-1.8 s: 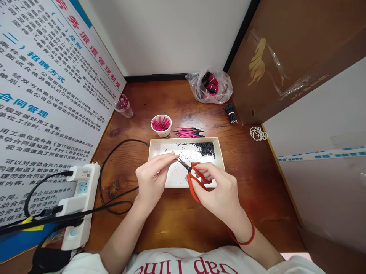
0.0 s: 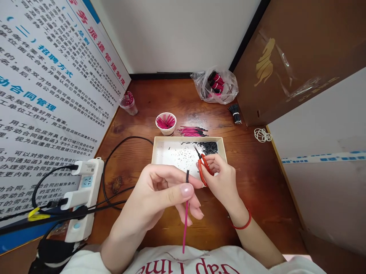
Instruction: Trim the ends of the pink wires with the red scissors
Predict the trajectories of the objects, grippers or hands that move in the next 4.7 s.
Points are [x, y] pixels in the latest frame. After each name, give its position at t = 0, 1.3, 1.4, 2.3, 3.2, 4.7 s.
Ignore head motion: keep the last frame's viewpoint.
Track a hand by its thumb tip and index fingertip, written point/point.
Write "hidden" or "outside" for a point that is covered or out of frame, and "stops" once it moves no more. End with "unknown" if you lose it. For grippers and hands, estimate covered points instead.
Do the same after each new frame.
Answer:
red-handled scissors: [202, 164] [197, 174] stops
single pink wire with black tip: [186, 211] [179, 156] stops
left hand: [204, 186]/[201, 189] [176, 156]/[184, 154] stops
right hand: [198, 162]/[202, 163] [200, 174]/[198, 174] stops

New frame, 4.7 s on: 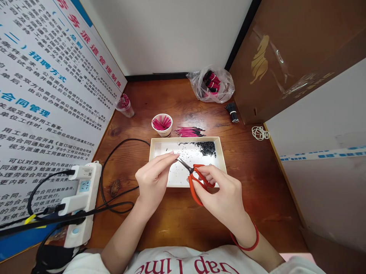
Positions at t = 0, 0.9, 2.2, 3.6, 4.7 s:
red-handled scissors: [194, 176] [197, 173] [197, 176] [203, 168] [201, 167]
single pink wire with black tip: [177, 158] [177, 157] [175, 158] [179, 179] [171, 193]
left hand: [171, 159]/[181, 157] [173, 159]/[182, 156] [175, 158]/[182, 156] [185, 164]/[183, 159] [188, 177]/[176, 171]
right hand: [196, 175]/[195, 175] [199, 173]/[199, 175] [195, 175]/[199, 177] [198, 168]/[202, 170] [197, 168]/[200, 168]

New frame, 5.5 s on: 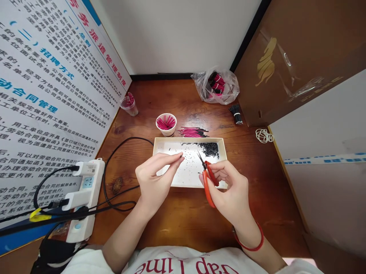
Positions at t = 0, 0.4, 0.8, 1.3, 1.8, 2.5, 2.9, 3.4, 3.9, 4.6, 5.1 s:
red-handled scissors: [207, 174] [198, 175] stops
right hand: [201, 173]/[206, 174] [197, 176]/[199, 178] [197, 177]/[200, 180] stops

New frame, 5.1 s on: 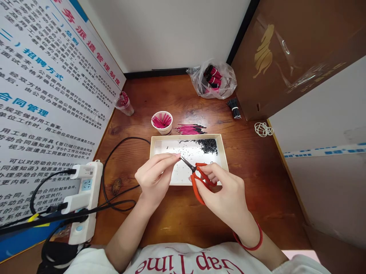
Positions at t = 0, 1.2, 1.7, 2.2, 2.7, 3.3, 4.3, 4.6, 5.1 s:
red-handled scissors: [197, 174] [198, 174] [203, 165] [202, 163] [195, 169] [194, 114] [177, 183] [202, 170] [206, 174]
single pink wire with black tip: [180, 157] [180, 157] [176, 208] [172, 203] [184, 170] hidden hidden hidden hidden
small bunch of pink wires: hidden hidden hidden hidden hidden [188, 127] [168, 157] [176, 172] [181, 180]
left hand: [174, 157]/[182, 157] [175, 158]/[183, 158] [188, 188]/[179, 185] [179, 184]/[179, 180] [183, 168]/[184, 173] [173, 161]/[176, 160] [169, 148]/[173, 149] [184, 167]/[187, 169] [188, 175]/[190, 179]
right hand: [198, 174]/[200, 178] [199, 174]/[200, 178] [197, 165]/[203, 167] [196, 164]/[203, 165] [196, 168]/[198, 167] [188, 117]/[192, 114] [176, 179]/[174, 189] [181, 164]/[201, 164] [178, 174]/[203, 165]

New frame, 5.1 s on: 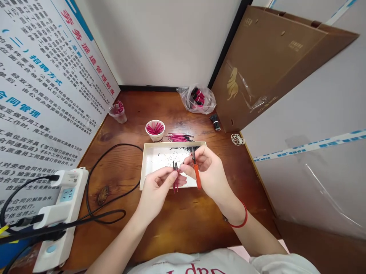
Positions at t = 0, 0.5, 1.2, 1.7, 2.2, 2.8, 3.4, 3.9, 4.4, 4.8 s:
red-handled scissors: [196, 169] [185, 163] [182, 170] stops
small bunch of pink wires: [175, 177] [163, 161] [156, 164] stops
left hand: [182, 171]/[182, 177] [176, 163]/[175, 161] [168, 162]/[168, 163] [165, 159]/[166, 159] stops
right hand: [174, 170]/[194, 163] [171, 157]/[184, 158] [179, 171]/[180, 166] [178, 172]/[178, 170] [177, 173]/[178, 171] [178, 173]/[178, 172] stops

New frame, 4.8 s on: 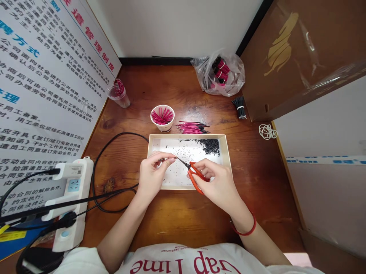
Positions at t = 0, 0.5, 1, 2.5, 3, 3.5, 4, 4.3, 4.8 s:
right hand: [191, 172]/[191, 172] [188, 174]/[191, 173] [190, 174]/[190, 174] [189, 174]/[191, 175] [191, 173]/[191, 175] [194, 168]/[197, 169] [195, 166]/[199, 169] [190, 166]/[193, 167] [186, 172]/[188, 173]

